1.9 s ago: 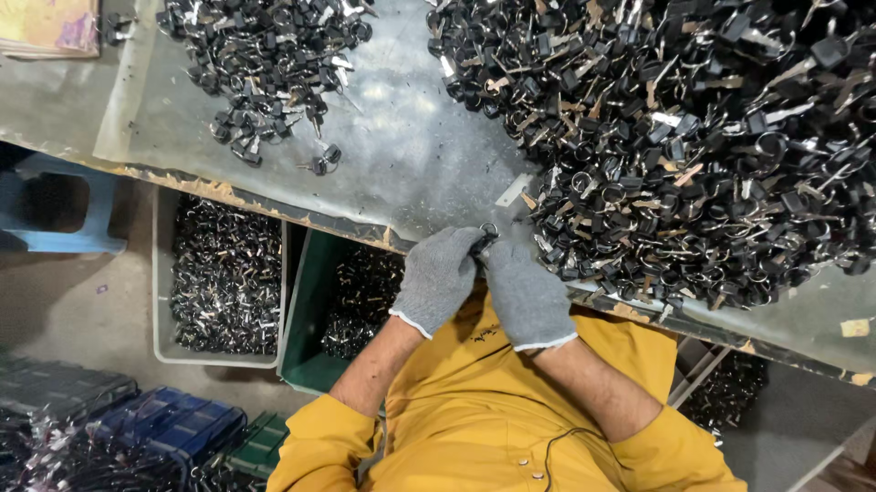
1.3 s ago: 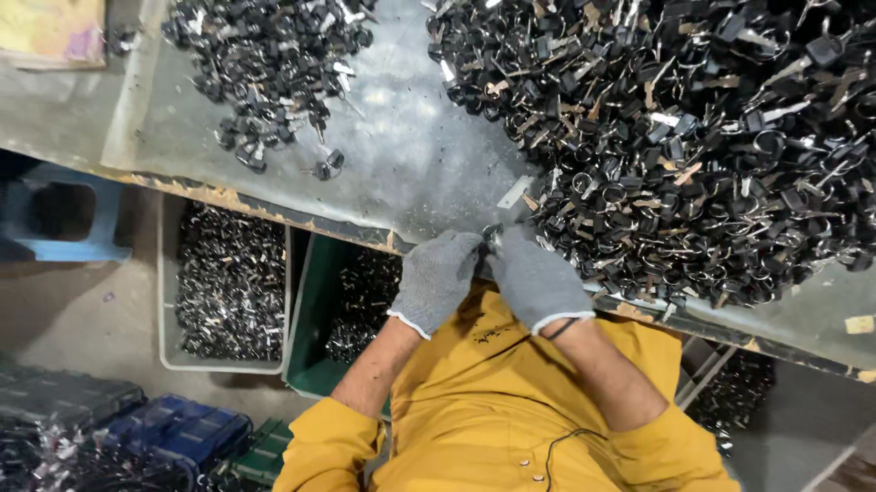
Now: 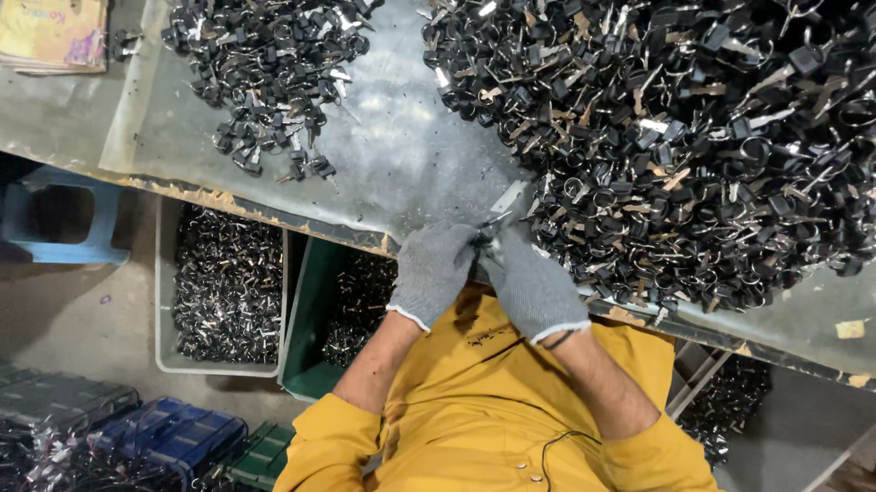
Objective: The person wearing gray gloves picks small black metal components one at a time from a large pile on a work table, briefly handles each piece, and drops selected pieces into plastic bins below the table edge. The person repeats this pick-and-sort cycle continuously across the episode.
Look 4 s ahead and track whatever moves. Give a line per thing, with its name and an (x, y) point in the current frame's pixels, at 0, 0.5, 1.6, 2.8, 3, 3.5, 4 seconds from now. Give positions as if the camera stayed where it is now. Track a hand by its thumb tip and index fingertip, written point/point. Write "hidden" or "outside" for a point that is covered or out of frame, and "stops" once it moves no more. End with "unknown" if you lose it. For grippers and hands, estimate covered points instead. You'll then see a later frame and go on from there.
left hand: (469, 247)/(476, 231) (468, 249)/(469, 241) (465, 248)/(471, 237) (467, 248)/(465, 239) (470, 249)/(471, 238) (464, 247)/(470, 239) (458, 244)/(470, 211)
right hand: (488, 265)/(507, 238) (495, 263)/(510, 242) (487, 259)/(500, 245) (484, 263)/(496, 254) (492, 261)/(500, 260) (491, 252)/(500, 246) (491, 254)/(500, 228)

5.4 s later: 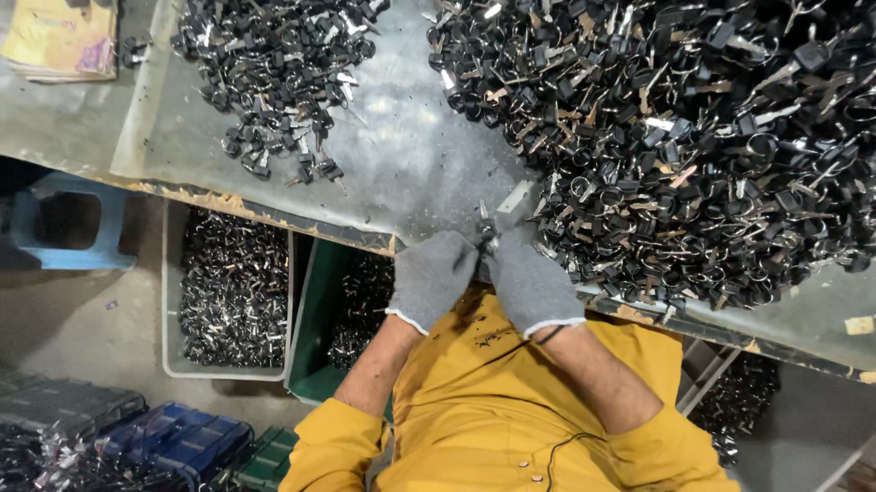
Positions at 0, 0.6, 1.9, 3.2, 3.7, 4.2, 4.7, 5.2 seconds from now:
black-headed keys on a ring: (486, 232) (312, 172) stops
black-headed keys on a ring: hidden (521, 232) (488, 238) stops
left hand: (473, 248)/(461, 250) (513, 237)/(521, 215) (475, 249)/(482, 238) (474, 249)/(474, 240) (475, 249)/(477, 241) (474, 248)/(477, 245) (468, 250)/(481, 226) (467, 253)/(483, 225)
right hand: (492, 260)/(505, 231) (512, 274)/(524, 262) (492, 259)/(506, 249) (499, 262)/(514, 233) (501, 260)/(508, 246) (500, 254)/(512, 240) (498, 267)/(508, 223) (493, 267)/(508, 224)

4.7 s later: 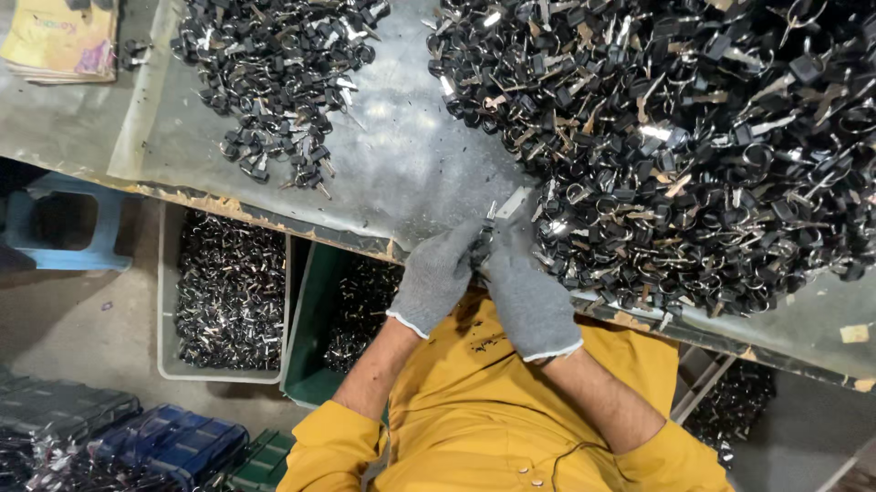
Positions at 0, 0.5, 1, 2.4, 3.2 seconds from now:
black-headed keys on a ring: (483, 241) (486, 239) (488, 253) (318, 145) (318, 145)
black-headed keys on a ring: hidden hidden hidden (511, 205) (482, 258)
left hand: (465, 255)/(479, 232) (465, 258)/(481, 231) (472, 260)/(472, 251) (504, 216)/(498, 197) (472, 256)/(471, 237)
right hand: (495, 272)/(506, 229) (491, 272)/(506, 229) (496, 276)/(511, 236) (503, 298)/(517, 279) (494, 283)/(506, 222)

